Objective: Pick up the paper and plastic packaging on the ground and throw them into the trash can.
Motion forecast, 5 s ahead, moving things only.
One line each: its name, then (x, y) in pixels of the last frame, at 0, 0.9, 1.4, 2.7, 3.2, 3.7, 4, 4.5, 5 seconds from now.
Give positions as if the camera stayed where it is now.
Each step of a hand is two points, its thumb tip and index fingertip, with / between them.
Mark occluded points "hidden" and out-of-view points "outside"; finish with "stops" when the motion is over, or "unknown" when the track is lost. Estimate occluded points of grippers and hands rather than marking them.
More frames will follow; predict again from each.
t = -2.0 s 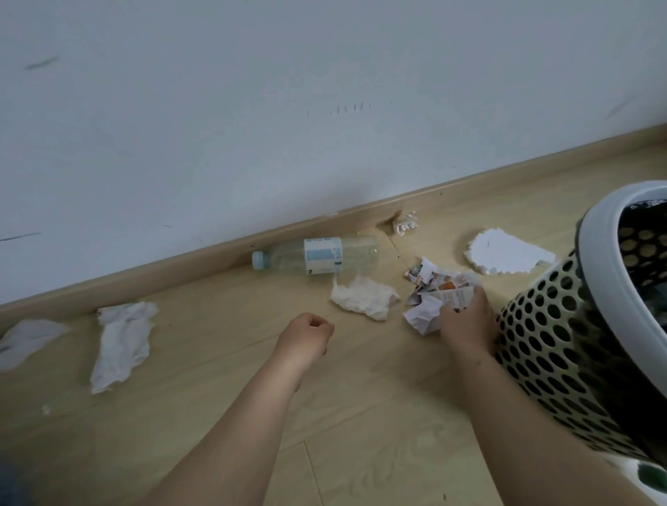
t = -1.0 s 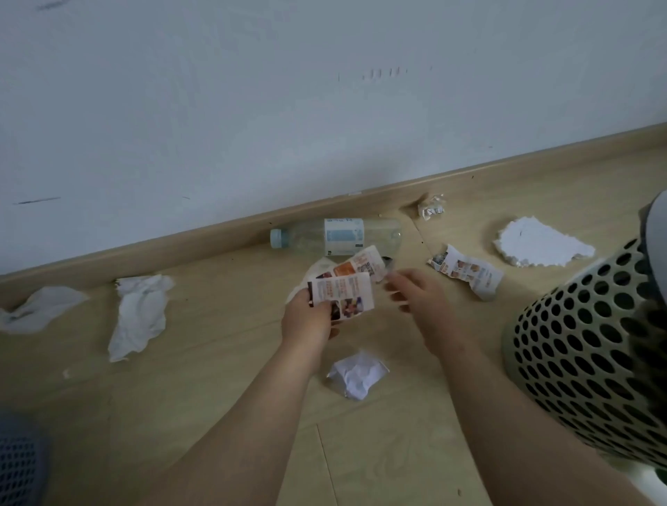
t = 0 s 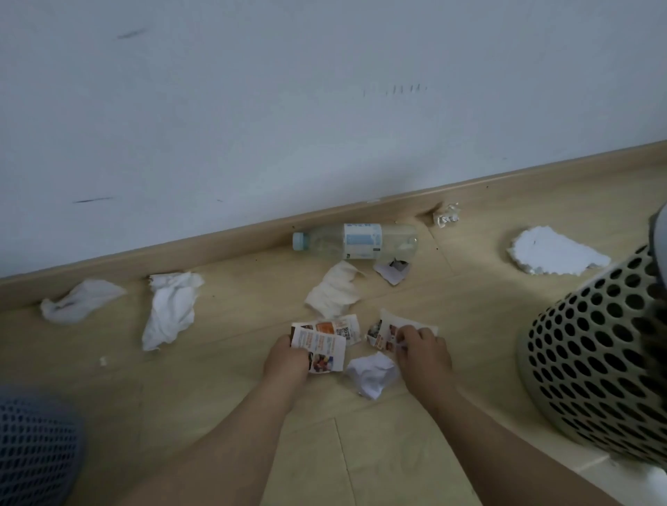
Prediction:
printed leaflet pieces: (323, 343) (302, 368) (302, 356) (290, 379) (289, 381) (286, 381) (291, 379) (259, 273) outside
torn printed paper strip: (396, 332) (306, 382) (308, 340) (290, 375) (289, 379) (285, 381) (286, 386) hidden hidden
small printed paper scrap: (393, 270) (393, 270) (389, 270) (369, 340) (389, 340) hidden hidden hidden hidden
crumpled white paper: (372, 373) (372, 373) (372, 373) (372, 373) (372, 373) (349, 379) (369, 344) (302, 261) outside
left hand: (299, 353)/(311, 343) (287, 370)/(293, 362) (280, 357)/(283, 349) (266, 376)/(271, 372) (262, 375)/(273, 366) (259, 377)/(268, 368) (262, 373)/(275, 367) (254, 284)/(270, 274) outside
right hand: (400, 337)/(400, 327) (334, 361)/(321, 362) (382, 307)/(383, 281) (387, 342)/(372, 325) (388, 349)/(390, 350) (356, 384)/(355, 376) (349, 338)/(356, 357) (254, 279)/(262, 265) outside

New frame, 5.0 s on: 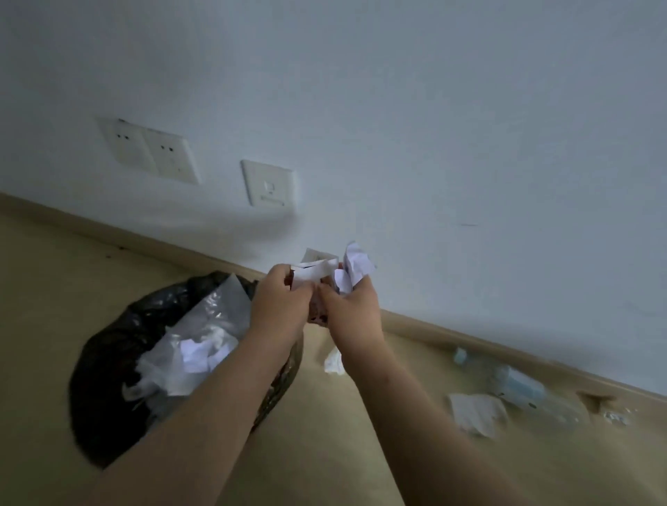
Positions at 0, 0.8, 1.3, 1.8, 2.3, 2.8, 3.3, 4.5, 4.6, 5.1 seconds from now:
printed leaflet pieces: (313, 278) (192, 346) stops
small white tissue: (300, 310) (300, 310) (300, 310) (300, 310) (300, 310) (301, 324) (336, 375) (394, 382) (418, 402) (537, 433)
large white tissue: (335, 362) (335, 362) (335, 362) (335, 362) (335, 362) (335, 362) (371, 364) (413, 362) (441, 379) (557, 405)
left hand: (305, 278)/(308, 273) (190, 311)/(198, 303) (298, 302)/(307, 296) (284, 294)/(282, 285) (267, 290)/(267, 288) (264, 296)/(265, 293) (260, 311)/(262, 315) (383, 336)/(378, 316) (411, 358)/(403, 339) (520, 413)/(532, 406)
right hand: (319, 286)/(328, 250) (244, 335)/(253, 311) (352, 326)/(347, 315) (309, 323)/(306, 313) (286, 355)/(283, 347) (307, 350)/(299, 330) (349, 379)/(343, 380) (416, 384)/(400, 374) (442, 401)/(430, 392) (579, 421)/(593, 420)

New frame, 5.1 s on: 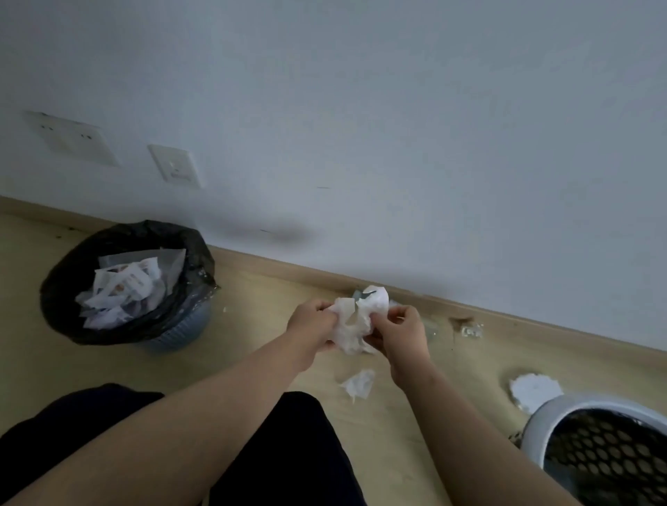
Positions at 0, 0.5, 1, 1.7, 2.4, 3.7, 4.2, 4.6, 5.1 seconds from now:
small white tissue: (349, 327) (367, 327) (363, 380) (328, 365) (316, 344) (292, 268) (184, 245) (131, 257) hidden
large white tissue: (367, 309) (376, 317) (373, 372) (337, 361) (323, 334) (302, 258) (196, 240) (144, 255) (165, 275)
off-white tissue: (359, 384) (359, 384) (359, 384) (359, 384) (339, 334) (320, 287) (194, 262) (144, 250) (170, 274)
blue trash can with black liner: (130, 285) (130, 285) (130, 285) (130, 285) (130, 285) (130, 285) (130, 285) (130, 285) (157, 286)
left hand: (336, 313)/(340, 308) (369, 323)/(371, 320) (364, 350)/(363, 351) (319, 352)/(324, 350) (307, 334)/(308, 335) (282, 263)/(282, 263) (163, 242)/(166, 229) (113, 264)/(115, 259) (167, 288)/(169, 273)
right hand: (371, 315)/(380, 314) (383, 333)/(380, 327) (419, 399)/(420, 393) (369, 368)/(367, 355) (347, 339)/(342, 336) (335, 286)/(329, 281) (214, 259)/(207, 257) (156, 263)/(158, 260) (181, 280)/(181, 279)

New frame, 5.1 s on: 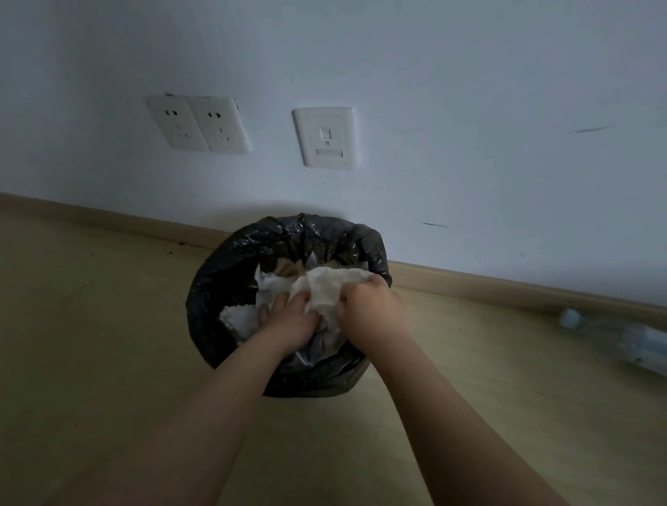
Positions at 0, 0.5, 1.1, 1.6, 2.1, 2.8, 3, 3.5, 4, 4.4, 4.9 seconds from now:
large white tissue: (302, 290) (482, 301) (526, 320) stops
off-white tissue: (336, 287) (537, 313) (595, 336) stops
blue trash can with black liner: (289, 305) (461, 313) (473, 312) (468, 330) stops
left hand: (312, 307)/(308, 287) (521, 331)/(503, 301) outside outside outside outside outside outside unknown
right hand: (344, 295)/(338, 295) (576, 326)/(551, 330) outside outside outside unknown

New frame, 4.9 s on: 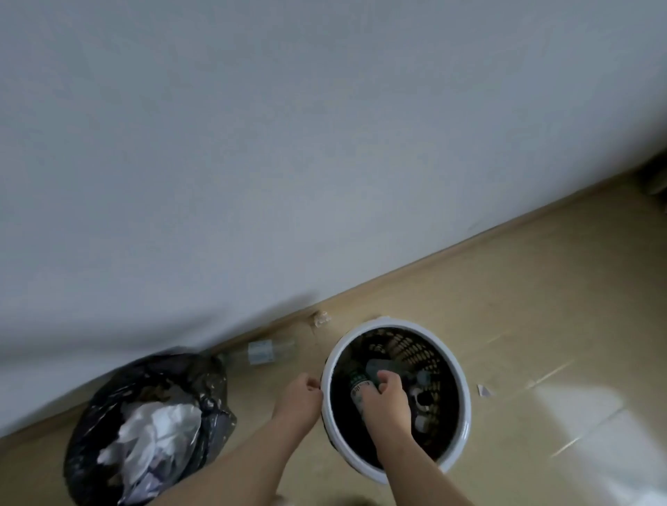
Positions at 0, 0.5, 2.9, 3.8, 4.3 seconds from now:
clear bottle with green label: (361, 391) (490, 403) (490, 403) (490, 403) hidden
white perforated trash can: (396, 400) (422, 377) (466, 376) (478, 364) (478, 364)
tiny white paper scrap: (484, 391) hidden hidden (392, 364) hidden
left hand: (316, 387)/(320, 384) (363, 357)/(359, 341) (489, 311)/(459, 279) (345, 331)/(349, 328) (328, 334)/(333, 312)
right hand: (368, 384)/(377, 370) (391, 340)/(393, 330) (499, 445)/(497, 443) (390, 360)/(397, 370) (390, 327)/(392, 327)

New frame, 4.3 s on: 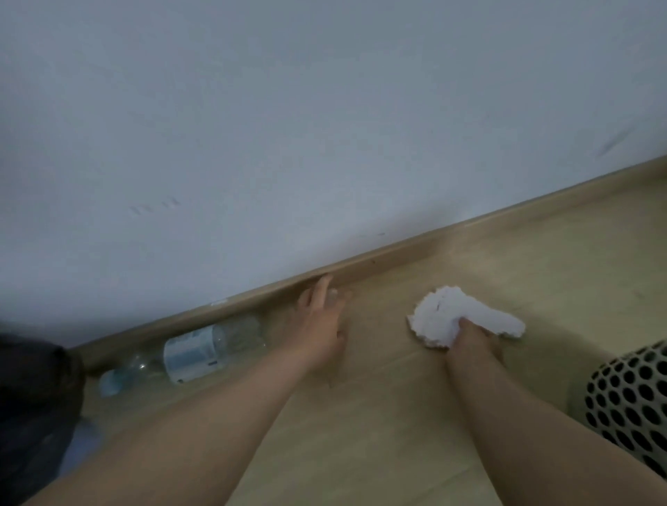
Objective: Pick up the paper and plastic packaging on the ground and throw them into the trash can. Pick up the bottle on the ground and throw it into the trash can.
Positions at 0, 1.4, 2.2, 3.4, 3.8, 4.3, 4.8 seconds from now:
white foam piece: (456, 316) (103, 310) outside outside stops
small clear plastic packaging: (331, 296) (65, 316) hidden outside outside outside hidden
clear bottle with blue label: (190, 355) (190, 355) (190, 355) (201, 396) (255, 421) (370, 415) hidden
left hand: (339, 328)/(350, 287) (106, 315)/(62, 272) outside (166, 419)/(189, 362) (236, 457)/(233, 399) (473, 400)/(400, 489) unknown
right hand: (459, 324)/(459, 326) (119, 305)/(126, 310) outside (241, 435)/(245, 369) (307, 429)/(317, 364) outside/(508, 502) unknown

